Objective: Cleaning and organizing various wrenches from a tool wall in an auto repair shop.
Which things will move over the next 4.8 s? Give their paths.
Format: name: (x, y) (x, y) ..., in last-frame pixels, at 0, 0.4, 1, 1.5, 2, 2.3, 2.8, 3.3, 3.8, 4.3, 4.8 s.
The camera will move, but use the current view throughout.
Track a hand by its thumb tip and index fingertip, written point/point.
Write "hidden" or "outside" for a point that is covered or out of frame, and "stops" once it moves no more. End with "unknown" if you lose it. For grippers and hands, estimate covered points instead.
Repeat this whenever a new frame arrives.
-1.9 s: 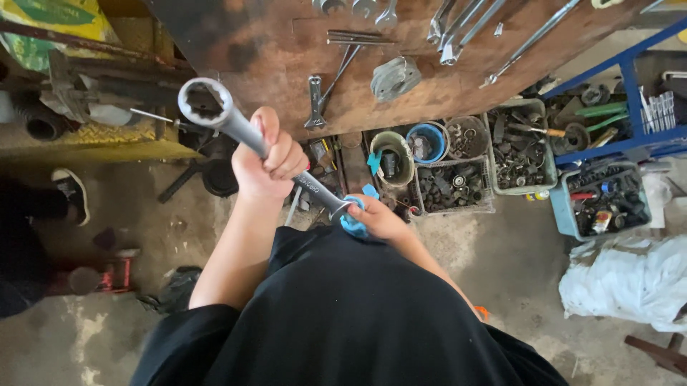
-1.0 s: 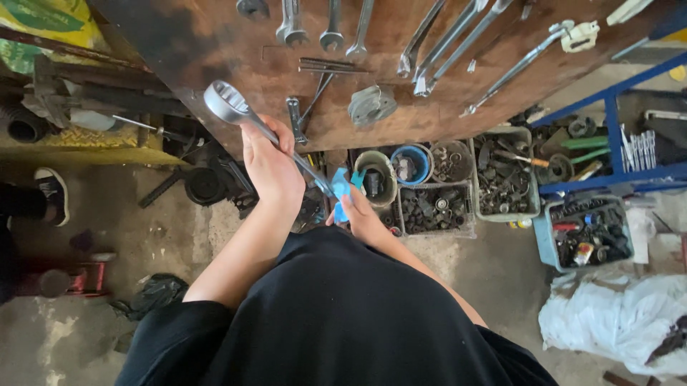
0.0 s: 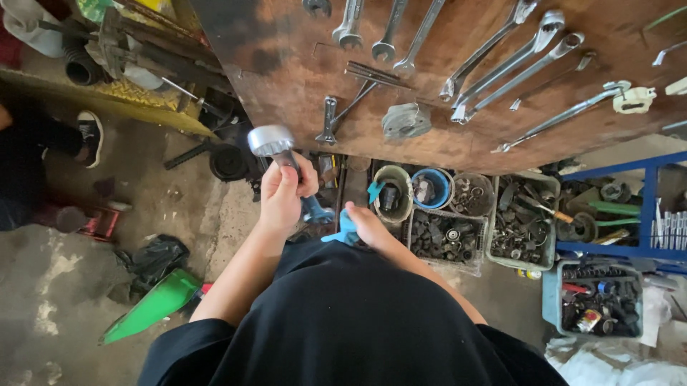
short silver combination wrench: (295, 177) (330, 169) (329, 164) (317, 103) (305, 85) (305, 60) (311, 75) (317, 82) stops
blue cleaning cloth: (345, 229) (351, 215) (327, 208) (323, 158) (313, 133) (321, 126) (321, 184) (330, 206) (328, 214) (367, 222) (385, 249)
left hand: (285, 171)/(307, 178) (329, 172)/(335, 185) (327, 173)/(329, 186) (318, 114)/(322, 125) (309, 90)/(313, 102) (308, 80)/(313, 89) (305, 90)/(308, 90) (306, 201)/(307, 208) (311, 190)/(329, 196) (361, 200)/(362, 184) (395, 237)/(402, 208)
right hand: (350, 204)/(343, 225) (356, 203)/(346, 206) (321, 213)/(318, 210) (316, 156)/(316, 157) (307, 129)/(308, 128) (324, 135)/(323, 131) (327, 186)/(327, 185) (335, 206)/(335, 208) (348, 215)/(331, 217) (399, 222)/(380, 217) (396, 254)/(375, 239)

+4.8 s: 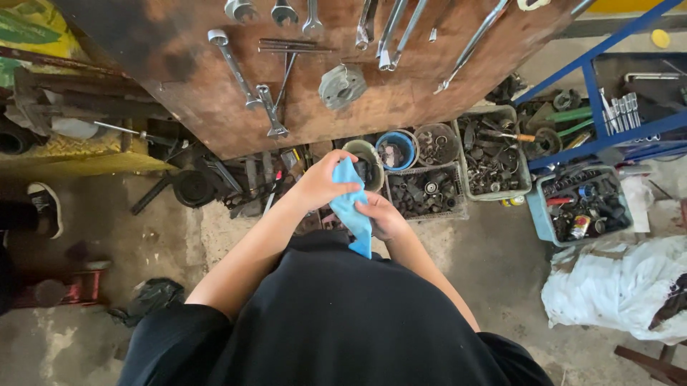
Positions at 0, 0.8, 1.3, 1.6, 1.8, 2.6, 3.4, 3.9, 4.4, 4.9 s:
blue cleaning cloth: (351, 204) (351, 146) (357, 166) (357, 174) (363, 158) (342, 150) (315, 182) (312, 180) (318, 179) (319, 149)
long chrome combination wrench with red trim: (312, 16) (312, 16) outside outside (344, 5) (307, 181) (286, 197) (271, 194) (260, 193) (275, 165)
left hand: (356, 189)/(353, 161) (334, 12)/outside (333, 10)/(318, 7) (342, 34)/(336, 41) (349, 52)/(345, 59) (286, 203)/(283, 197) (263, 220)/(262, 221) (251, 211)/(250, 206) (241, 203)/(242, 193) (257, 196)/(258, 197)
right hand: (361, 204)/(340, 199) (359, 135)/(351, 125) (365, 153)/(355, 151) (366, 160)/(355, 158) (378, 148)/(365, 143) (363, 149)/(355, 148) (345, 167)/(331, 169) (324, 158)/(311, 163) (321, 174)/(321, 174) (345, 145)/(331, 140)

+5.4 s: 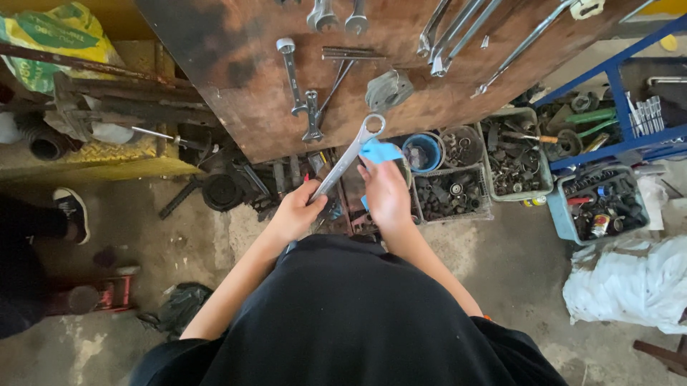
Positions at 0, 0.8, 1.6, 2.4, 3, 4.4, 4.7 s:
blue cleaning cloth: (379, 153) (347, 173) (348, 184) (364, 184) (379, 193) (448, 185) (444, 191)
long chrome combination wrench with red trim: (337, 172) (364, 167) (378, 154) (394, 123) (333, 118) (375, 125) (386, 130)
left hand: (325, 198)/(324, 194) (343, 201)/(336, 197) (340, 205)/(348, 224) (337, 187)/(345, 188) (323, 106)/(339, 113) (353, 115)/(370, 107) (363, 119)/(382, 115)
right hand: (385, 166)/(376, 150) (371, 169)/(358, 160) (373, 176)/(358, 188) (374, 179)/(365, 184) (384, 190)/(385, 190) (458, 186)/(447, 181) (458, 197)/(459, 193)

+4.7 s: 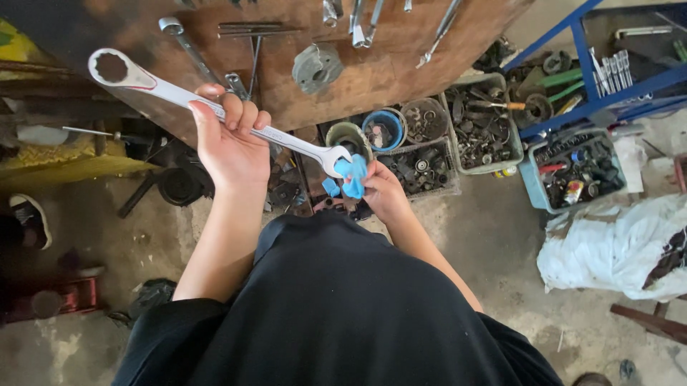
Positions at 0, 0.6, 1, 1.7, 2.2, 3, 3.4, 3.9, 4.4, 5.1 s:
blue cleaning cloth: (352, 175) (349, 190) (338, 177) (325, 173) (312, 174) (264, 199) (254, 199) (251, 195) (256, 181) (282, 180)
long chrome combination wrench with red trim: (225, 114) (225, 126) (212, 127) (183, 117) (170, 114) (140, 138) (122, 148) (107, 146) (112, 151) (140, 143)
left hand: (189, 103)/(215, 96) (190, 115)/(218, 107) (175, 116)/(203, 109) (138, 103)/(169, 97) (114, 101)/(148, 96) (79, 131)/(115, 125) (64, 144)/(101, 135) (33, 141)/(76, 136) (40, 145)/(80, 140) (75, 132)/(110, 129)
right hand: (367, 180)/(368, 176) (356, 181)/(361, 176) (347, 168)/(347, 162) (333, 155)/(330, 147) (325, 167)/(311, 163) (268, 177)/(257, 185) (261, 174)/(249, 178) (266, 175)/(253, 169) (261, 183)/(259, 177) (300, 171)/(298, 174)

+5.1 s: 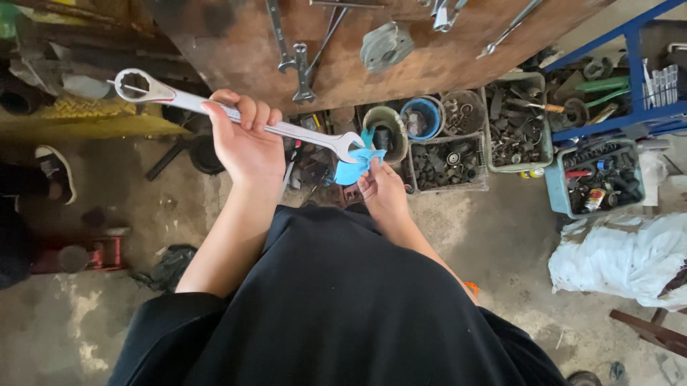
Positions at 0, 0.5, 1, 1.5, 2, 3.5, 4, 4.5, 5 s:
blue cleaning cloth: (355, 166) (380, 171) (395, 169) (388, 156) (390, 116) outside (386, 61) (380, 23) (390, 146)
long chrome combination wrench with red trim: (244, 118) (291, 110) (313, 107) (386, 120) (388, 109) outside stops
left hand: (201, 103)/(232, 103) (262, 90)/(295, 100) (293, 88)/(324, 99) (395, 108)/(401, 120) (393, 108)/(395, 91) (346, 162)/(351, 158) (369, 29)/(359, 3) outside outside/(393, 4)
right hand: (375, 160)/(373, 162) (393, 156)/(378, 159) (408, 156)/(395, 155) (396, 145)/(387, 148) (383, 136)/(377, 126) outside (403, 63)/(395, 65) (392, 29)/(387, 23) (416, 141)/(401, 136)

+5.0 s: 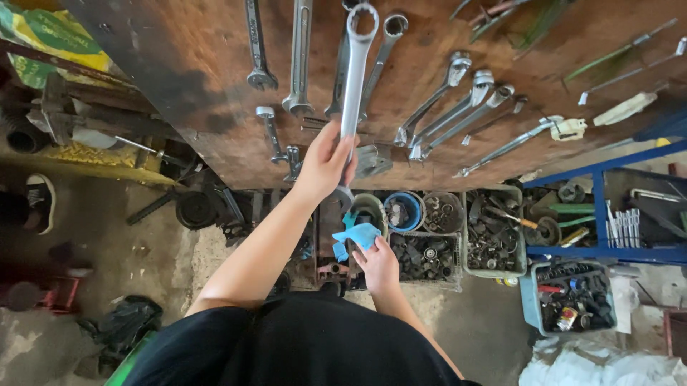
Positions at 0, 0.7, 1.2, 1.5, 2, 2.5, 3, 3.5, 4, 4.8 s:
blue cleaning cloth: (355, 238) (383, 219) (314, 234) (323, 248) (321, 246) (371, 241) (376, 231) (405, 261) (368, 262) (343, 265)
long silver combination wrench: (351, 102) (306, 228) (288, 257) (286, 274) (292, 277) (310, 247) (359, 250) (393, 256) (387, 236) (371, 228)
left hand: (350, 137)/(352, 143) (286, 254)/(290, 259) (260, 281)/(256, 290) (252, 297)/(253, 305) (267, 292)/(267, 301) (291, 270)/(289, 271) (343, 273)/(342, 277) (371, 284)/(369, 293) (372, 284)/(373, 289) (346, 286)/(330, 299)
right hand: (379, 239)/(367, 231) (381, 235)/(382, 224) (319, 249)/(315, 234) (331, 248)/(325, 243) (327, 246)/(327, 255) (391, 245)/(382, 235) (396, 252)/(381, 231) (423, 262)/(409, 259) (386, 266)/(372, 256) (359, 263)/(341, 261)

